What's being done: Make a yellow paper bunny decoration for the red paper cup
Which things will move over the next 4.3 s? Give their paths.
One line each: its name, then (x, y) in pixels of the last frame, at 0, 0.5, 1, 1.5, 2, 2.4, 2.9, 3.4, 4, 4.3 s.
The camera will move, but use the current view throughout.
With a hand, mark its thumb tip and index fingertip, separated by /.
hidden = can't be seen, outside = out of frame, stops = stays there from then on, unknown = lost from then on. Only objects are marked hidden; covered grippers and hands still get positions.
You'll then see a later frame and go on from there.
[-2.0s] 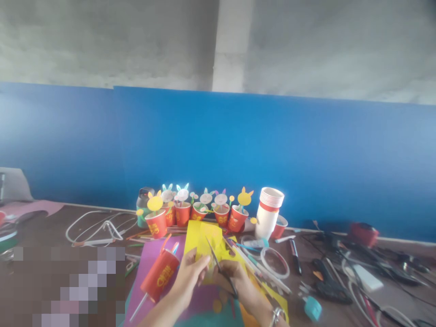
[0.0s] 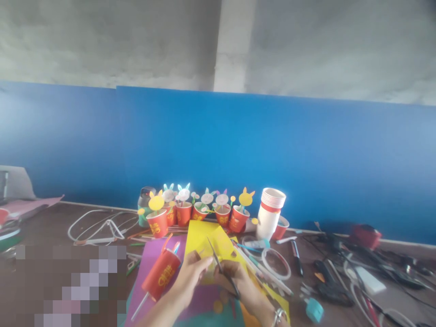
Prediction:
black-handled scissors: (219, 267) (219, 266) (219, 268) (218, 267) (217, 266) (217, 266) (221, 261) (230, 254) (217, 264) (217, 265)
left hand: (215, 255)/(208, 265) (211, 250)/(206, 263) (210, 251)/(205, 264) (211, 253)/(209, 261) (211, 254)/(209, 263) (211, 256)/(209, 265) (212, 256)/(209, 251) (220, 261)/(217, 268) (212, 253)/(210, 258) (213, 254)/(210, 260)
right hand: (210, 278)/(217, 280) (210, 280)/(219, 285) (211, 282)/(218, 288) (210, 280)/(218, 287) (210, 278)/(216, 285) (208, 276)/(214, 284) (214, 267)/(218, 276) (222, 256)/(225, 266) (208, 276)/(212, 281) (208, 277)/(210, 282)

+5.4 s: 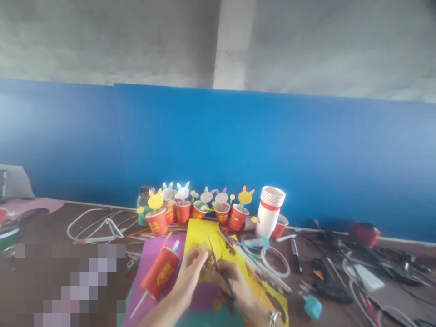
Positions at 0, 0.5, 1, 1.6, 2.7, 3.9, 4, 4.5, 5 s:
black-handled scissors: (216, 263) (216, 263) (216, 263) hidden (216, 264) (216, 264) (217, 264) (221, 260) (227, 253)
small yellow paper cutout: (208, 256) (208, 256) (208, 256) (207, 256) (207, 257) (206, 257) (206, 258) (214, 269) (216, 259)
left hand: (210, 249)/(210, 259) (211, 250)/(211, 262) (211, 250)/(211, 263) (210, 250)/(209, 261) (211, 252)/(210, 259) (209, 254)/(204, 265) (208, 255)/(203, 265) (219, 277)/(217, 285) (220, 259)/(210, 269)

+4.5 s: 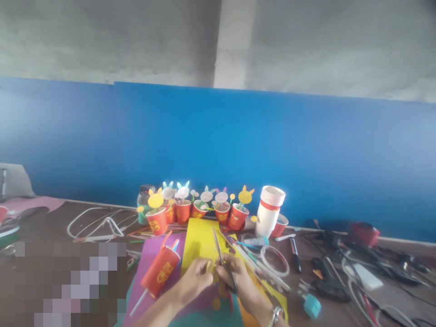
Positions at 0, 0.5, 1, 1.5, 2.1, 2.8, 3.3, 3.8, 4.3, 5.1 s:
black-handled scissors: (221, 259) (226, 252) (215, 260) (216, 261) stops
small yellow paper cutout: (214, 268) (216, 258) (208, 255) (210, 257) (209, 259) (208, 259) (207, 259) (208, 259) (208, 260) (209, 263)
left hand: (219, 275)/(217, 284) (219, 258)/(210, 267) (209, 250)/(206, 258) (212, 251)/(208, 259) (211, 250)/(208, 258) (211, 250)/(206, 258) (209, 248)/(209, 260) (209, 249)/(209, 261) (209, 250)/(207, 261) (210, 253)/(207, 264)
right hand: (213, 266)/(218, 268) (216, 258)/(223, 269) (206, 274)/(209, 278) (205, 274)/(208, 278) (206, 272)/(211, 278) (206, 271)/(214, 279) (205, 273)/(213, 278) (205, 273)/(213, 278) (206, 274)/(212, 279) (208, 276)/(214, 280)

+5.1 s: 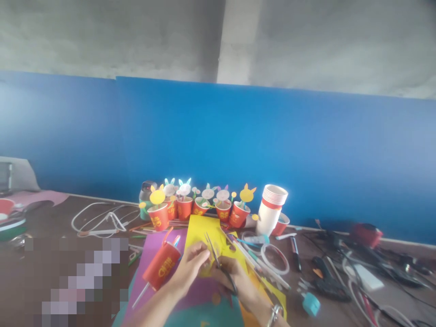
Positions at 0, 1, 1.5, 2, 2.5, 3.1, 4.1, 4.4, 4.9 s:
black-handled scissors: (217, 261) (218, 263) (217, 263) (220, 260) (225, 252) (223, 252) (220, 254) (215, 258) (216, 258)
small yellow paper cutout: (210, 260) (210, 261) (209, 261) (209, 258) (213, 257) (215, 259) (207, 251) (209, 252) (210, 253)
right hand: (208, 272)/(214, 276) (209, 276)/(214, 280) (211, 278)/(220, 281) (212, 270)/(218, 273) (215, 259)/(225, 268) (215, 258)/(221, 264) (212, 262)/(215, 268) (206, 270)/(210, 274) (206, 270)/(209, 273)

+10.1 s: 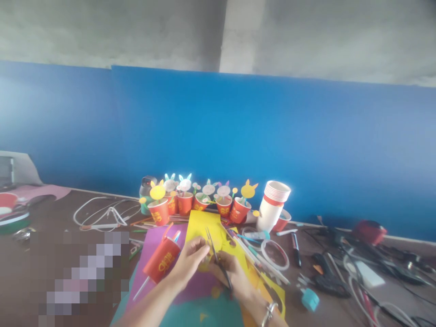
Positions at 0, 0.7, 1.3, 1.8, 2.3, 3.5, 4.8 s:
black-handled scissors: (215, 255) (216, 257) (216, 259) (217, 261) (215, 256) (215, 256) (231, 241)
left hand: (211, 246)/(207, 255) (210, 246)/(207, 254) (208, 248)/(203, 254) (207, 251)/(202, 256) (208, 241)/(205, 253) (211, 243)/(206, 254) (198, 245)/(199, 245)
right hand: (206, 267)/(213, 270) (207, 267)/(214, 270) (209, 272)/(215, 273) (211, 274)/(217, 276) (206, 268)/(211, 272) (206, 269)/(216, 274) (233, 253)/(232, 249)

